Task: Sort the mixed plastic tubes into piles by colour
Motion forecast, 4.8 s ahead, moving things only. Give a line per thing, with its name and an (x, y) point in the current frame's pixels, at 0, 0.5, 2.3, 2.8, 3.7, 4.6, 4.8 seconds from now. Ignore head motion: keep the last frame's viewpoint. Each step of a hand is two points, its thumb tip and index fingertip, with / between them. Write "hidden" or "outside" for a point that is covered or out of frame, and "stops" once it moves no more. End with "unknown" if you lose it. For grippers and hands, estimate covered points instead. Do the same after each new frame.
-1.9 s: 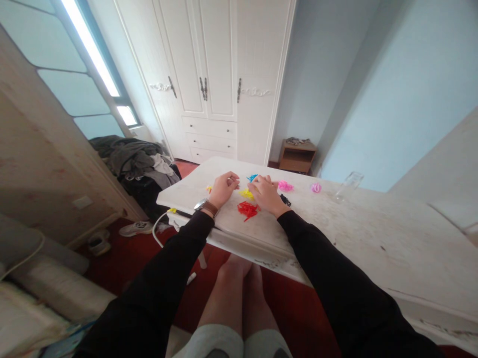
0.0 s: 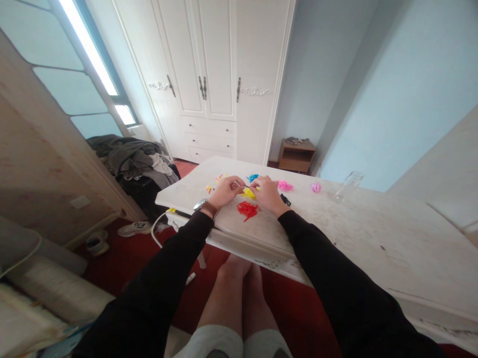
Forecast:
small bunch of mixed plastic tubes: (237, 185) (236, 186) (222, 179) (224, 175) (237, 184) stops
left hand: (245, 188)/(244, 187) (240, 188)/(241, 189) (222, 186)/(225, 184) (222, 178)/(226, 174) (245, 188)/(244, 185) (245, 189)/(245, 188) (242, 186)/(246, 184)
right hand: (252, 187)/(251, 192) (258, 184)/(256, 188) (283, 184)/(283, 189) (281, 185)/(279, 188) (253, 190)/(248, 181) (252, 188)/(252, 191) (253, 186)/(253, 191)

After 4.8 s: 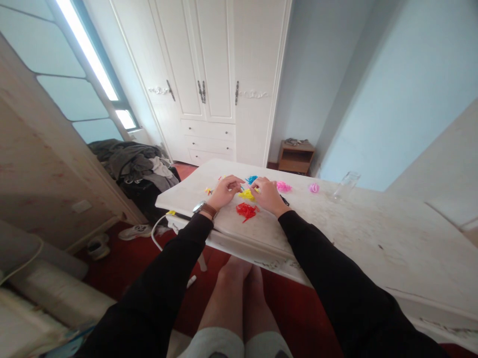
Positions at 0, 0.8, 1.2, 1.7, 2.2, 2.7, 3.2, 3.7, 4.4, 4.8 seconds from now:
pink plastic tube: hidden (247, 186) (247, 187) (247, 188) (259, 179) (271, 174) (292, 184) hidden hidden hidden
left hand: (241, 187)/(245, 185) (242, 188)/(245, 188) (244, 188)/(244, 189) (243, 189)/(244, 190) (235, 188)/(238, 189) (239, 185)/(240, 187) (243, 187)/(242, 185) (248, 192)/(245, 186) stops
right hand: (252, 188)/(252, 192) (251, 188)/(251, 192) (250, 189)/(250, 193) (251, 189)/(251, 193) (260, 182)/(258, 185) (272, 175)/(271, 179) (291, 185)/(291, 187) (247, 191)/(246, 194) (250, 191)/(249, 194) (252, 190)/(251, 193)

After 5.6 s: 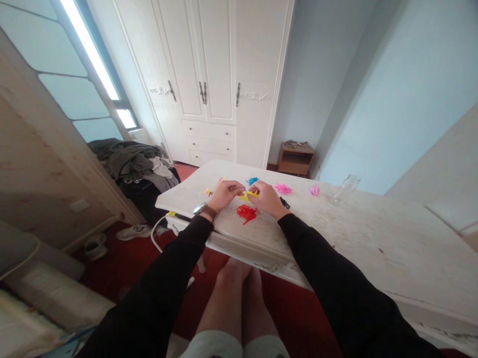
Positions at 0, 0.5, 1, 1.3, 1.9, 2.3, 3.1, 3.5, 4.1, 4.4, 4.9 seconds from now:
blue plastic tube: (247, 190) (248, 191) (263, 181) (260, 181) hidden hidden hidden hidden hidden hidden hidden
left hand: (244, 191)/(244, 191) (243, 192)/(244, 192) (243, 188)/(242, 190) (244, 189)/(244, 187) (245, 190)/(243, 180) (246, 191)/(243, 181) (245, 191)/(244, 189) stops
right hand: (249, 194)/(250, 193) (250, 191)/(249, 195) (265, 181)/(262, 184) (261, 183)/(259, 186) (246, 186)/(241, 186) (247, 188)/(245, 191) (248, 183)/(248, 186) (245, 184)/(245, 188) (246, 184)/(246, 185) stops

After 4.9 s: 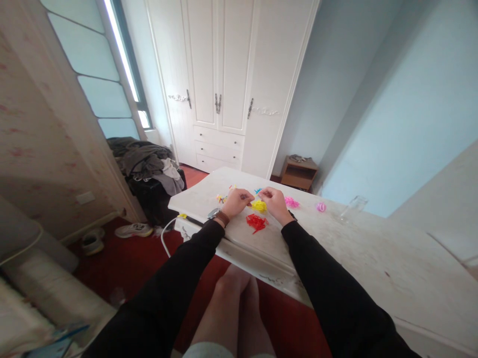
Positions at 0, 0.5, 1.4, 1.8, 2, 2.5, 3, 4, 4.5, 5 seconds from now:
left hand: (253, 199)/(253, 201) (255, 197)/(253, 200) (256, 194)/(255, 196) (255, 192)/(253, 195) (255, 195)/(253, 195) (251, 196)/(249, 199) (251, 195)/(251, 196) (247, 195)/(251, 190) (249, 191)/(251, 191) (249, 189)/(246, 189)
right hand: (260, 194)/(260, 196) (261, 192)/(260, 195) (254, 199)/(253, 199) (259, 194)/(259, 197) (260, 193)/(260, 196) (274, 187)/(274, 190) (272, 187)/(271, 188) (256, 191)/(252, 190) (253, 194)/(249, 193) (253, 189)/(251, 192)

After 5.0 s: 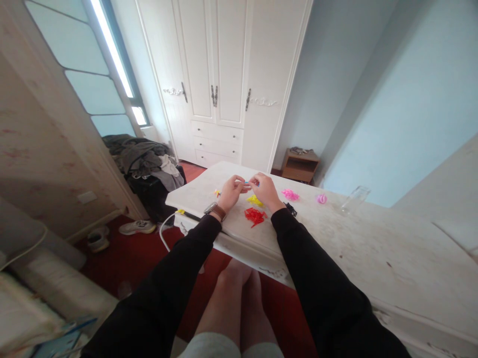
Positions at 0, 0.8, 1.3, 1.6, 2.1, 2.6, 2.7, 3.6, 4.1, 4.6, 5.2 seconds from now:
blue plastic tube: (248, 183) (251, 181) (262, 183) hidden hidden hidden hidden hidden hidden hidden hidden
yellow plastic tube: hidden hidden hidden hidden (232, 182) (236, 182) (237, 182) (245, 182) stops
left hand: (246, 182)/(244, 182) (244, 183)/(243, 184) (238, 180)/(239, 183) (225, 173)/(227, 174) (227, 183)/(229, 180) (231, 183)/(234, 184) (231, 183)/(234, 184) (248, 184)/(245, 180) (245, 190)/(246, 183) (243, 185)/(243, 186) (247, 186)/(244, 189)
right hand: (251, 183)/(249, 186) (259, 180)/(257, 182) (265, 185)/(264, 187) (265, 182)/(264, 183) (262, 182)/(261, 184) (260, 182)/(260, 184) (260, 183)/(260, 185) (249, 186)/(245, 183) (246, 188)/(243, 189) (249, 184)/(246, 187) (249, 186)/(248, 188)

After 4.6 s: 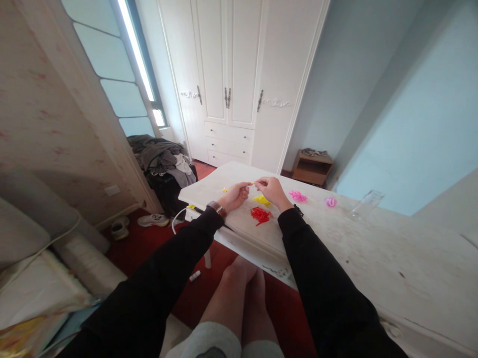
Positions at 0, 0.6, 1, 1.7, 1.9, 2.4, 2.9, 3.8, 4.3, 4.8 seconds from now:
yellow plastic tube: (252, 184) (254, 185) (263, 181) (262, 188) (261, 193) hidden hidden hidden hidden hidden
left hand: (251, 184)/(250, 185) (254, 185)/(251, 188) (252, 188)/(249, 189) (245, 180)/(248, 185) (243, 178)/(248, 185) (245, 177)/(250, 185) (249, 180)/(252, 188) (251, 182)/(249, 192) (254, 188)/(252, 192) (253, 187)/(251, 192)
right hand: (256, 184)/(253, 187) (256, 185)/(255, 188) (266, 180)/(264, 183) (263, 190)/(260, 191) (263, 193)/(259, 194) (250, 191)/(249, 192) (248, 192)/(247, 194) (249, 193)/(248, 196) (255, 186)/(255, 187) (255, 187)/(255, 188)

